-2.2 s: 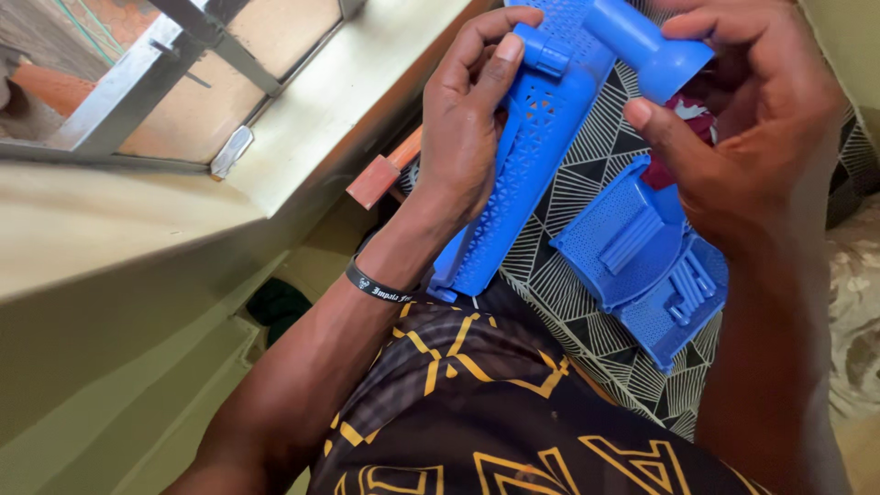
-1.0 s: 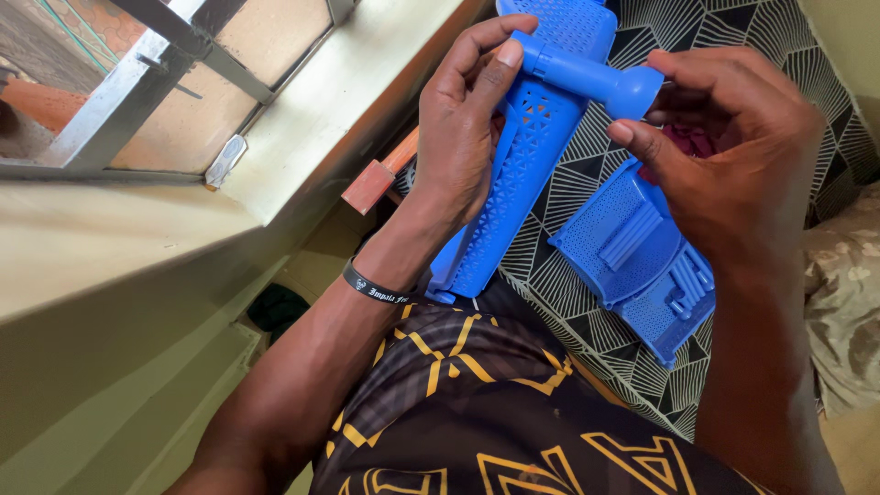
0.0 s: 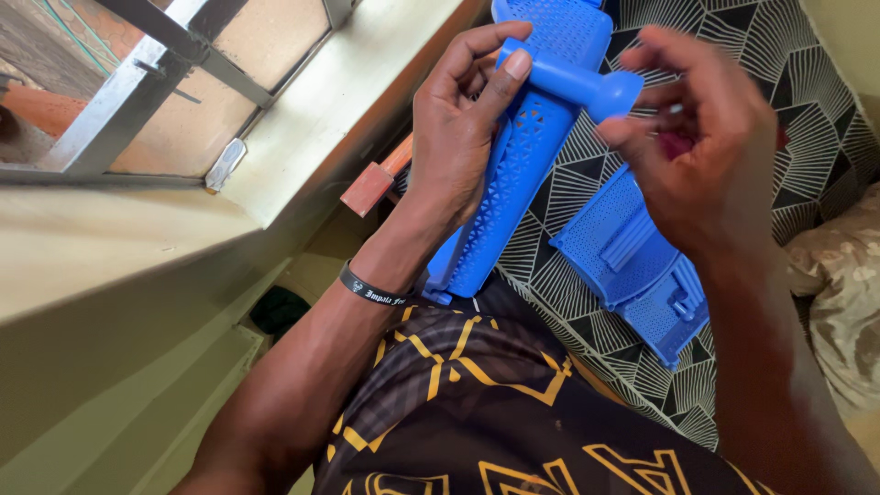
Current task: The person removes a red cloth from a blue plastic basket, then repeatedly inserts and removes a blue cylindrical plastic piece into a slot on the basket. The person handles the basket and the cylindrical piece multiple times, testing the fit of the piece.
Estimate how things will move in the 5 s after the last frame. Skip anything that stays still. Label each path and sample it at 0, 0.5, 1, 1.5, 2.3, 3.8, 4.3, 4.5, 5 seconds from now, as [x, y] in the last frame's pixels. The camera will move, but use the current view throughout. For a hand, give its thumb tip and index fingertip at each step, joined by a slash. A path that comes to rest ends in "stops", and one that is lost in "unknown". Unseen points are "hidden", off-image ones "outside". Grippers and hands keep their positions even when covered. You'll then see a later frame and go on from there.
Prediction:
blue perforated plastic basket: [520, 151] [521, 149] [522, 148] [518, 149] [520, 149] [521, 144] [524, 145] [527, 147] [541, 111]
blue plastic leg with knob end: [580, 85] [583, 83] [587, 90] [582, 95] [582, 97] [587, 92] [583, 96] [590, 108] [565, 137]
left hand: [523, 60]/[526, 28] [504, 47]/[525, 24] [509, 50]/[530, 29] [507, 51]/[530, 28] [507, 55]/[528, 39] [516, 50]/[526, 23] [514, 44]/[535, 45] [526, 35]/[555, 70] [552, 69]/[581, 71]
right hand: [595, 121]/[642, 53] [607, 113]/[633, 82] [603, 112]/[641, 44] [580, 126]/[638, 59] [585, 134]/[639, 62] [593, 127]/[652, 62] [592, 117]/[609, 116] [569, 145]/[612, 89] [608, 137]/[635, 25]

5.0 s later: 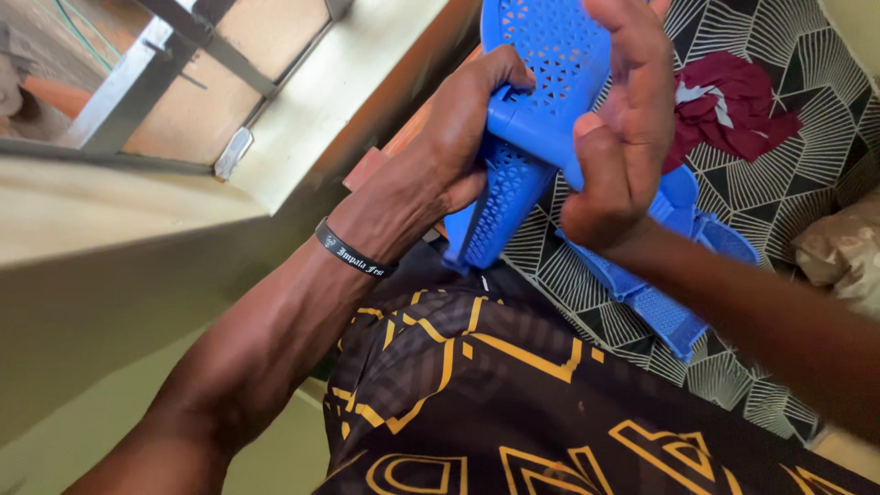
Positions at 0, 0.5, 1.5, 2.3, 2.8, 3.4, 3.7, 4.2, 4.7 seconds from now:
blue perforated plastic basket: [523, 117] [524, 120] [533, 106] [534, 117] [531, 107] [546, 109] [553, 103] [527, 140] [544, 106]
blue plastic leg with knob end: [543, 138] [536, 150] [521, 166] [530, 161] [529, 147] [542, 156] [542, 153] [549, 153] [545, 164]
left hand: [530, 76]/[558, 77] [518, 90]/[550, 84] [519, 99]/[539, 102] [529, 93]/[560, 104] [542, 47]/[566, 79] [554, 61]/[561, 79] [558, 58]/[572, 83] [563, 49]/[584, 64] [559, 40]/[568, 70]
right hand: [585, 135]/[597, 27] [590, 123]/[617, 40] [566, 113]/[570, 24] [632, 82]/[620, 39] [540, 173]/[559, 130] [585, 169]/[574, 164] [580, 146]/[576, 144] [485, 232]/[534, 82] [617, 112]/[641, 1]

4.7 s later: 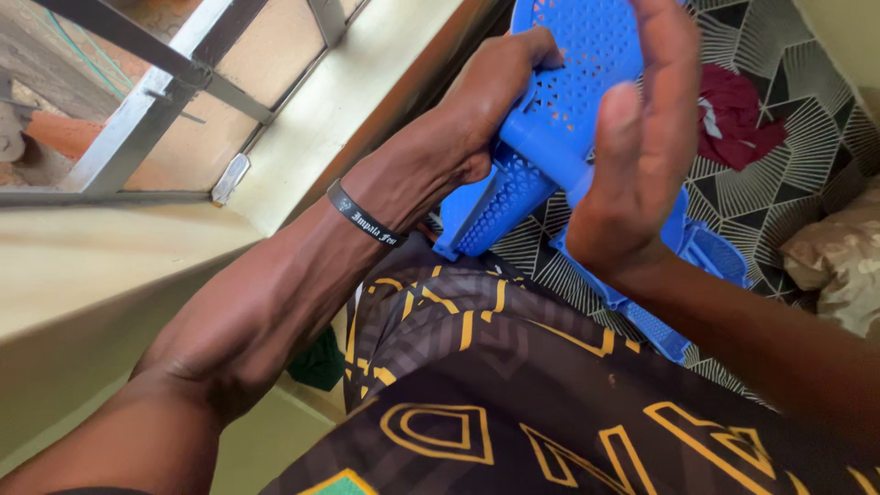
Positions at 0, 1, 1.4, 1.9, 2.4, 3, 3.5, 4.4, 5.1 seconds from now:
blue perforated plastic basket: [543, 113] [536, 108] [530, 113] [542, 113] [550, 123] [557, 107] [540, 117] [534, 108] [527, 96]
blue plastic leg with knob end: [553, 157] [556, 143] [557, 138] [548, 153] [578, 158] [560, 157] [549, 163] [545, 143] [536, 123]
left hand: [556, 51]/[566, 79] [546, 54]/[560, 73] [538, 53]/[553, 73] [549, 60]/[559, 78] [567, 55]/[582, 60] [561, 39]/[561, 70] [542, 62]/[556, 75] [534, 52]/[547, 74] [522, 40]/[538, 57]
right hand: [622, 102]/[638, 4] [575, 216]/[619, 137] [586, 204]/[615, 154] [605, 172]/[567, 215] [544, 227]/[608, 63] [753, 58]/[691, 22] [711, 60]/[629, 62] [591, 127]/[581, 138] [570, 164]/[583, 141]

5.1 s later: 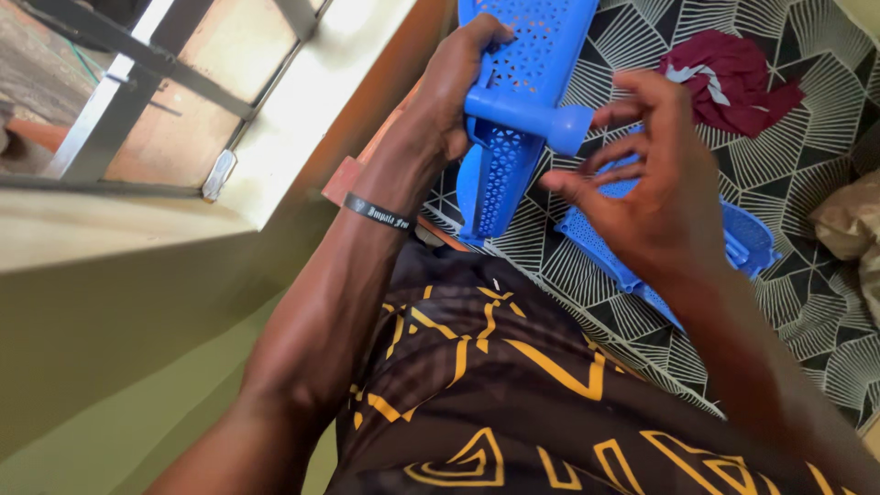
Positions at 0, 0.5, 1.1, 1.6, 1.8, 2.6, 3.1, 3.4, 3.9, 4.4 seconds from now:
blue perforated plastic basket: [518, 89] [520, 96] [522, 116] [533, 130] [513, 129] [499, 147] [493, 153] [498, 141] [512, 132] [505, 120]
blue plastic leg with knob end: [529, 117] [517, 124] [532, 100] [545, 107] [533, 112] [527, 106] [517, 112] [523, 123] [533, 138] [522, 155]
left hand: [509, 31]/[528, 46] [528, 29]/[548, 53] [508, 20]/[524, 37] [518, 32]/[557, 44] [505, 10]/[564, 35] [504, 10]/[543, 46] [502, 18]/[538, 48] [498, 29]/[545, 61] [493, 30]/[526, 62] [492, 31]/[533, 53]
right hand: [561, 163]/[575, 137] [516, 137]/[567, 32] [508, 47]/outside unknown

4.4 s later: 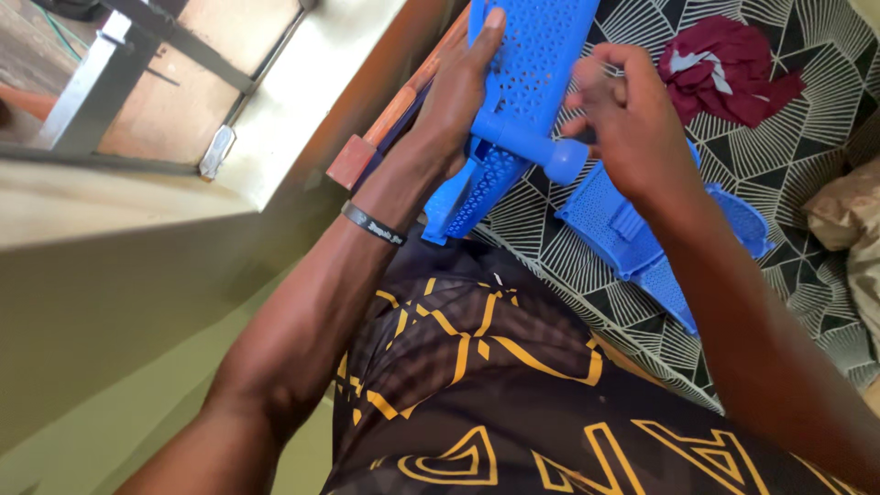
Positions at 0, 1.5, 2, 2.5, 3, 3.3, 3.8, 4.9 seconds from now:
blue perforated plastic basket: [512, 107] [558, 136] [527, 147] [520, 141] [530, 138] [551, 163] [552, 204] [574, 202]
blue plastic leg with knob end: [529, 144] [530, 221] [512, 225] [505, 225] [529, 221] [557, 251] [599, 286] [617, 261]
blue plastic leg with knob end: [709, 270] [709, 270] [709, 270] [709, 270] [709, 270] [709, 270] [709, 270] [674, 270]
left hand: [497, 13]/[541, 34] [539, 124]/[552, 140] [507, 142]/[520, 155] [513, 154]/[490, 112] [541, 170]/[543, 134] [568, 183]/[573, 157] [586, 237]/[608, 221] [608, 234]/[617, 218]
right hand: [577, 78]/[589, 57] [560, 166]/[584, 142] [530, 176]/[554, 157] [513, 175]/[535, 159] [532, 168]/[535, 173] [548, 199]/[544, 212] [576, 237]/[569, 238] [675, 283]/[671, 279]

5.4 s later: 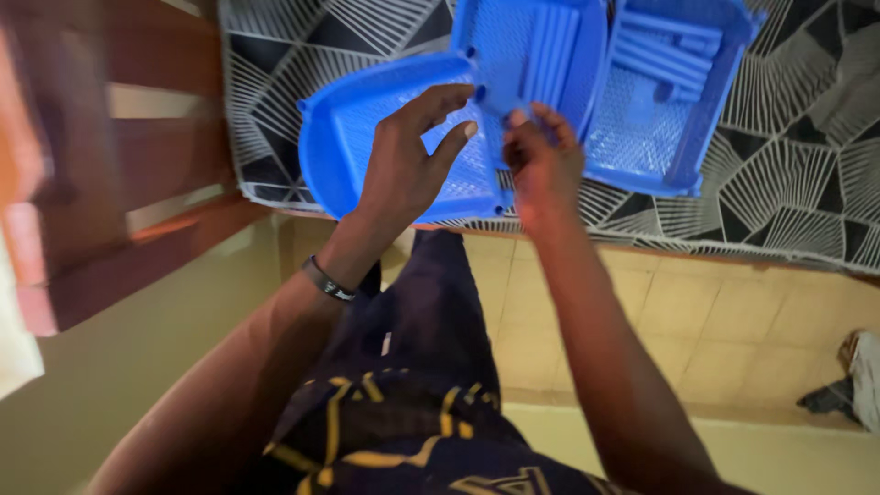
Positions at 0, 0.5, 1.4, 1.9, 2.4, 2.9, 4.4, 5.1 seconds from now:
blue plastic leg with knob end: [514, 115] hidden hidden hidden hidden hidden hidden [446, 213]
left hand: [472, 129]/[469, 93] [21, 253]/[29, 232] outside outside outside outside outside [178, 232]/[231, 173]
right hand: [523, 121]/[539, 109] [170, 177]/[194, 118] outside outside outside outside outside [452, 190]/[472, 166]

